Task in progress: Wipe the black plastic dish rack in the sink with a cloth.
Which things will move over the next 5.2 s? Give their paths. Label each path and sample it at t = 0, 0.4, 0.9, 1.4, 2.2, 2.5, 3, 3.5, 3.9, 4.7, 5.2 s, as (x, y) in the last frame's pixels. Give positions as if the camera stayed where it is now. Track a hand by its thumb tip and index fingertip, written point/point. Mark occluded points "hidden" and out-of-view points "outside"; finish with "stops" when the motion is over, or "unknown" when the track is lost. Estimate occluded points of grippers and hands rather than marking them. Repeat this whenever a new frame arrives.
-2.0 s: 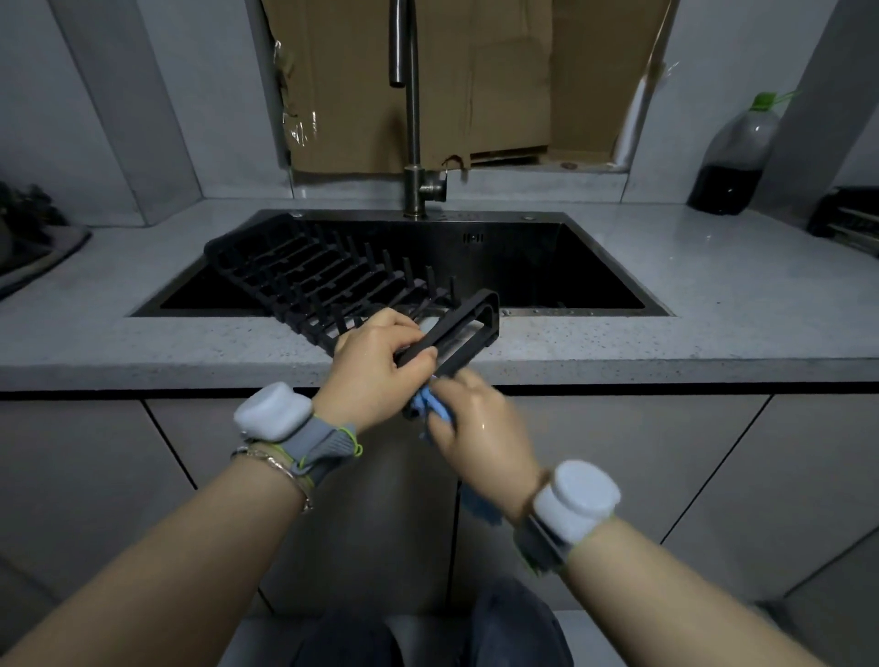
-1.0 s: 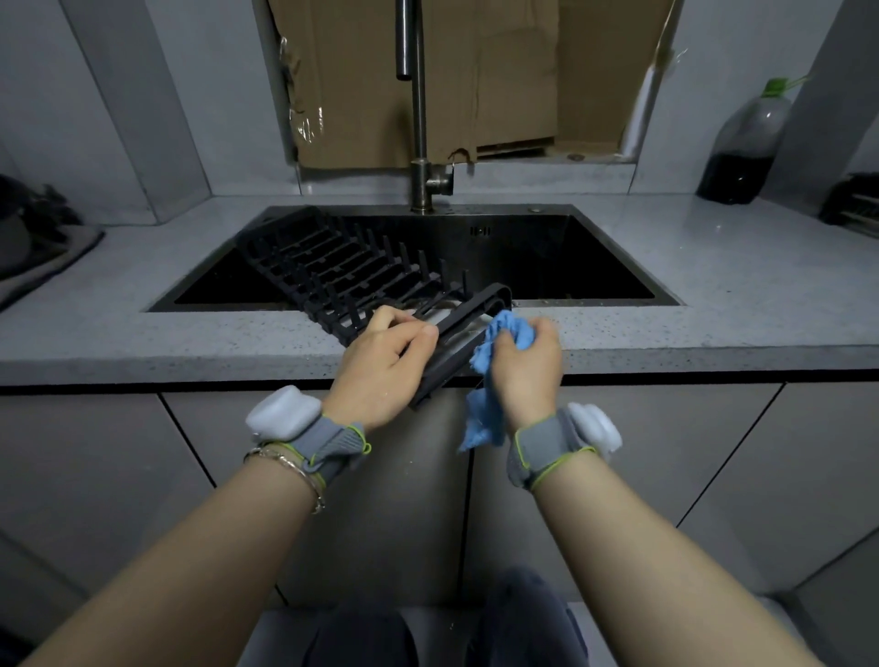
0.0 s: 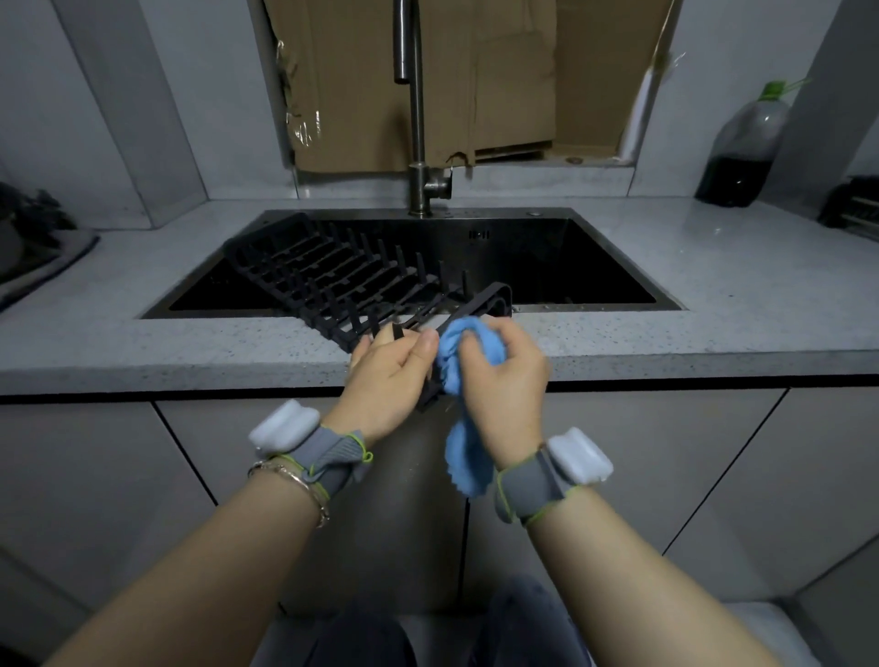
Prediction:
black plastic dish rack: (364, 287) (364, 288) (418, 286) (432, 282) (449, 280) (395, 303) (431, 306) (396, 292) (385, 300) (389, 307) (397, 329)
blue cloth: (463, 378) (509, 346) (512, 375) (479, 377) (492, 377) (530, 374) (606, 403) (584, 365) (556, 289) (594, 314) (546, 356)
left hand: (431, 331)/(441, 376) (441, 337)/(432, 379) (410, 228)/(384, 296) (420, 218)/(399, 299) (428, 220)/(434, 304) (519, 299)/(494, 334) (592, 427)/(562, 377) (516, 354)/(489, 294) (511, 344)/(480, 326) (425, 328)/(435, 341) (458, 347)/(464, 357)
right hand: (474, 328)/(468, 326) (517, 327)/(513, 328) (527, 307)/(532, 315) (515, 314)/(517, 322) (521, 320)/(519, 325) (544, 328)/(544, 331) (583, 327)/(584, 329) (571, 304)/(568, 301) (563, 289)/(546, 280) (594, 335)/(571, 318) (566, 393)/(535, 357)

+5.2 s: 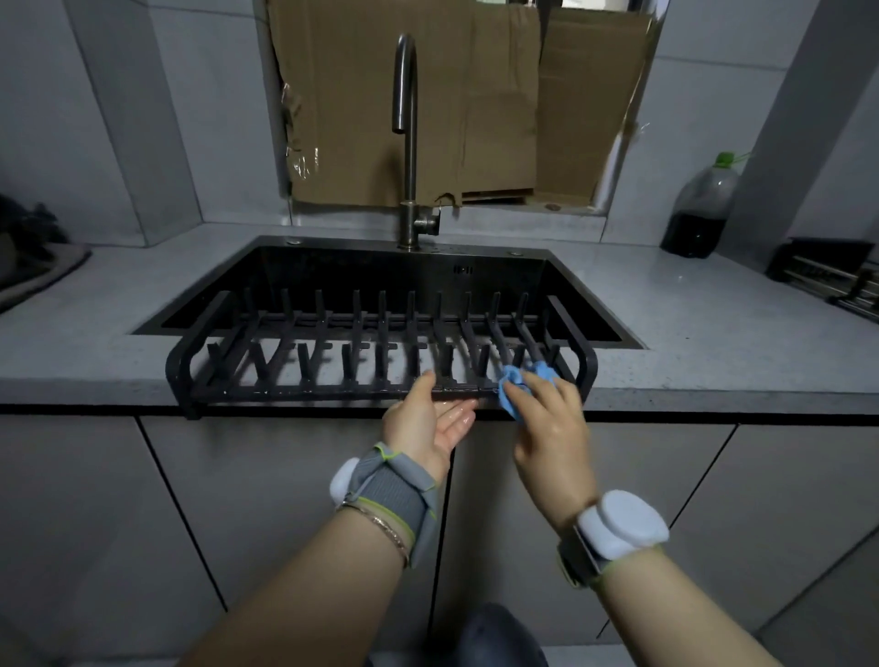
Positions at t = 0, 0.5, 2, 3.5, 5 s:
black plastic dish rack: (383, 355) (404, 357) (463, 357) (475, 349) (469, 346)
blue cloth: (519, 385) (525, 403) (507, 404) (540, 382) (563, 392)
left hand: (440, 374)/(445, 384) (452, 382)/(454, 391) (455, 380)/(456, 393) (385, 400)/(401, 393) (462, 380)/(408, 387)
right hand: (536, 420)/(509, 386) (534, 411)/(523, 383) (500, 408)/(500, 390) (537, 399)/(541, 378) (562, 418)/(561, 372)

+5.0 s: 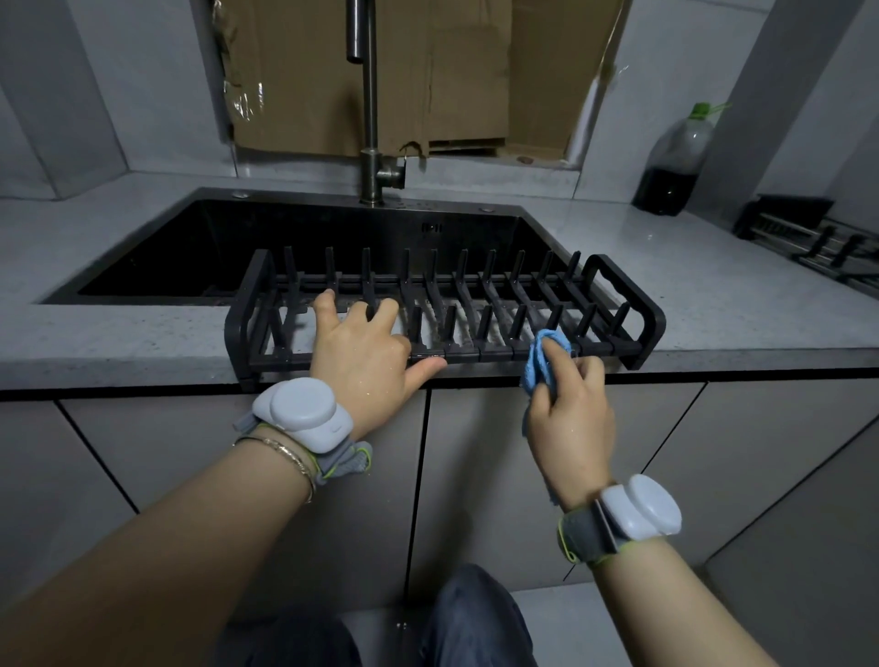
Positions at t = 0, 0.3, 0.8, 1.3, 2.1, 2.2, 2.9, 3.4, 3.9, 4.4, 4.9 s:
blue cloth: (543, 358) (474, 362) (458, 369) (492, 368) (494, 375) (507, 375) (484, 357) (400, 135) (397, 190) (402, 216) (406, 219)
left hand: (435, 348)/(376, 357) (438, 353)/(376, 356) (434, 361)/(371, 367) (432, 364)/(371, 373) (457, 340)/(431, 322) (495, 338)/(478, 346) (473, 361)/(478, 347) (425, 110)/(437, 133) (412, 193)/(421, 176) (424, 224)/(411, 212) unknown
right hand: (542, 385)/(540, 337) (469, 399)/(463, 338) (459, 397)/(454, 331) (512, 357)/(511, 316) (504, 378)/(510, 333) (500, 375)/(509, 326) (456, 380)/(467, 324) (411, 169)/(388, 95) (403, 183)/(379, 132) (411, 171)/(406, 164) unknown

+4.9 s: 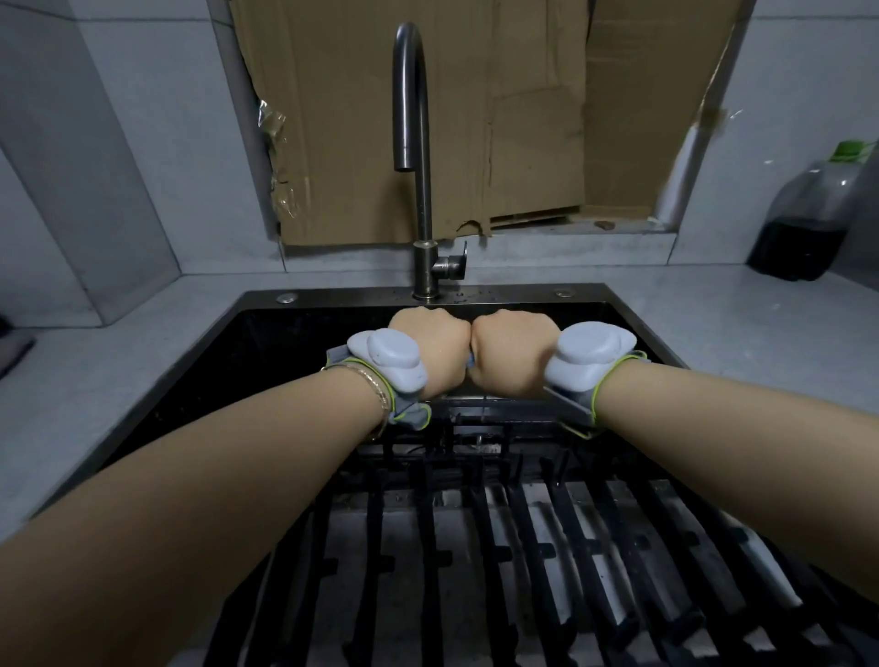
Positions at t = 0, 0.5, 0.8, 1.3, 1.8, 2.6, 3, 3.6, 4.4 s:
blue cloth: (473, 369) (477, 365) (496, 330) (576, 410) outside outside (756, 647) outside outside

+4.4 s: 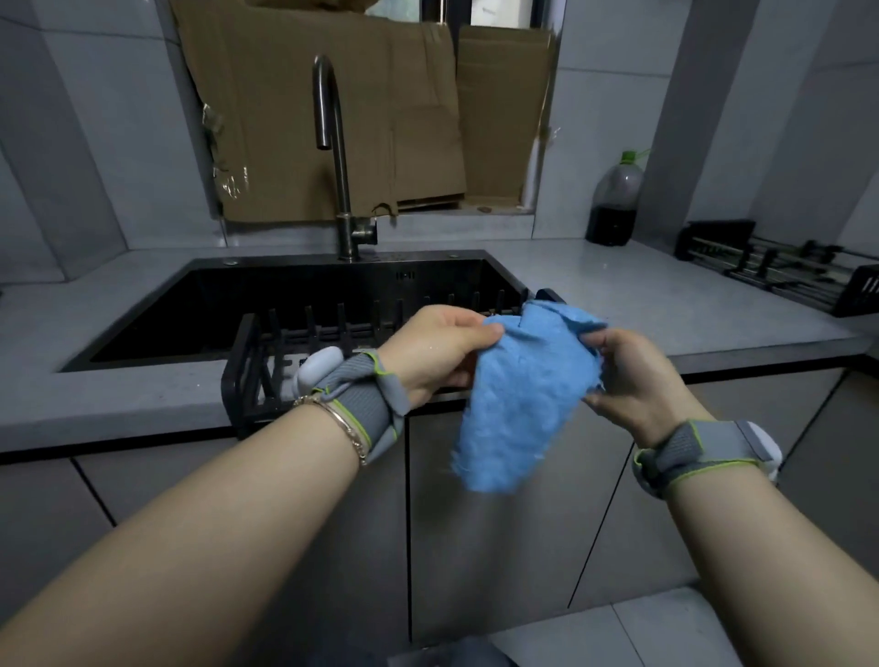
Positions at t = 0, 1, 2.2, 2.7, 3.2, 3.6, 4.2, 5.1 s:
black plastic dish rack: (405, 358) (405, 358) (419, 353) (421, 352) (421, 351) (425, 351) stops
blue cloth: (525, 388) (496, 465) (467, 380) (448, 385) (450, 390) (451, 389) (452, 392) (481, 415)
left hand: (500, 334)/(501, 344) (505, 385)/(498, 373) (440, 383)/(426, 369) (437, 383)/(429, 373) (436, 385)/(427, 373) (442, 385)/(431, 375) (444, 386)/(433, 375) (442, 390)/(436, 360)
right hand: (575, 351)/(557, 338) (489, 426)/(484, 416) (459, 394)/(454, 376) (450, 398)/(446, 378) (462, 390)/(457, 375) (452, 396)/(442, 382) (452, 400)/(445, 387) (488, 390)/(484, 387)

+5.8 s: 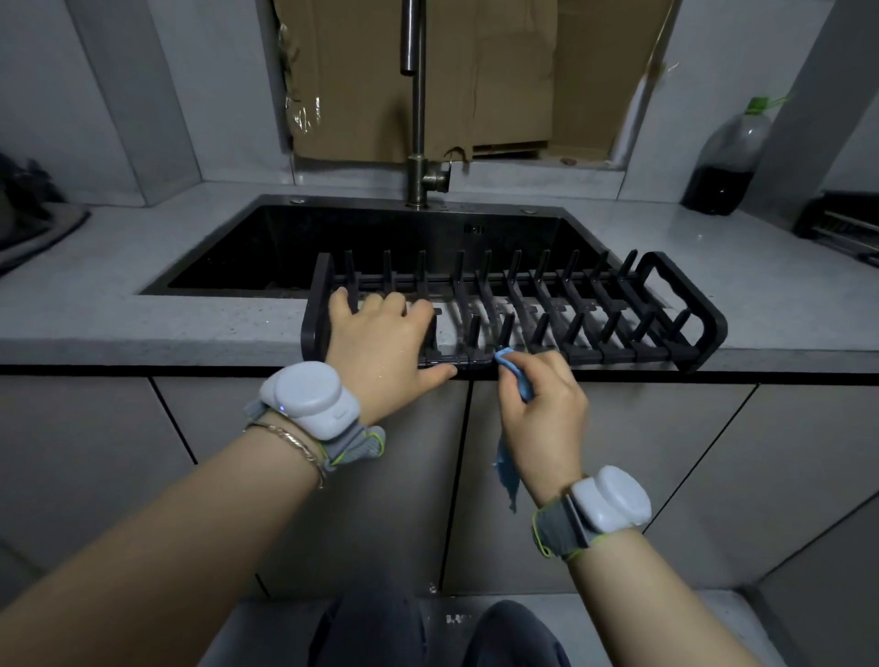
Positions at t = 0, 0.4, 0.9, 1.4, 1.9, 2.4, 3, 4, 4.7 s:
black plastic dish rack: (505, 309) (509, 308) (535, 304) (534, 305) (534, 305) (536, 303) stops
blue cloth: (511, 399) (520, 410) (555, 414) (546, 423) (519, 442) (506, 422) (529, 403) (519, 405) (480, 409)
left hand: (457, 359)/(424, 305) (466, 358)/(419, 347) (494, 347)/(448, 338) (495, 345)/(449, 334) (483, 359)/(439, 354) (485, 354)/(438, 354) (478, 360)/(434, 355) (483, 362)/(439, 361) (466, 362)/(439, 355)
right hand: (508, 365)/(501, 355) (519, 363)/(508, 354) (552, 355)/(544, 345) (552, 360)/(545, 347) (523, 361)/(514, 350) (511, 363)/(499, 348) (546, 349)/(535, 338) (527, 346)/(523, 341) (489, 356)/(479, 350)

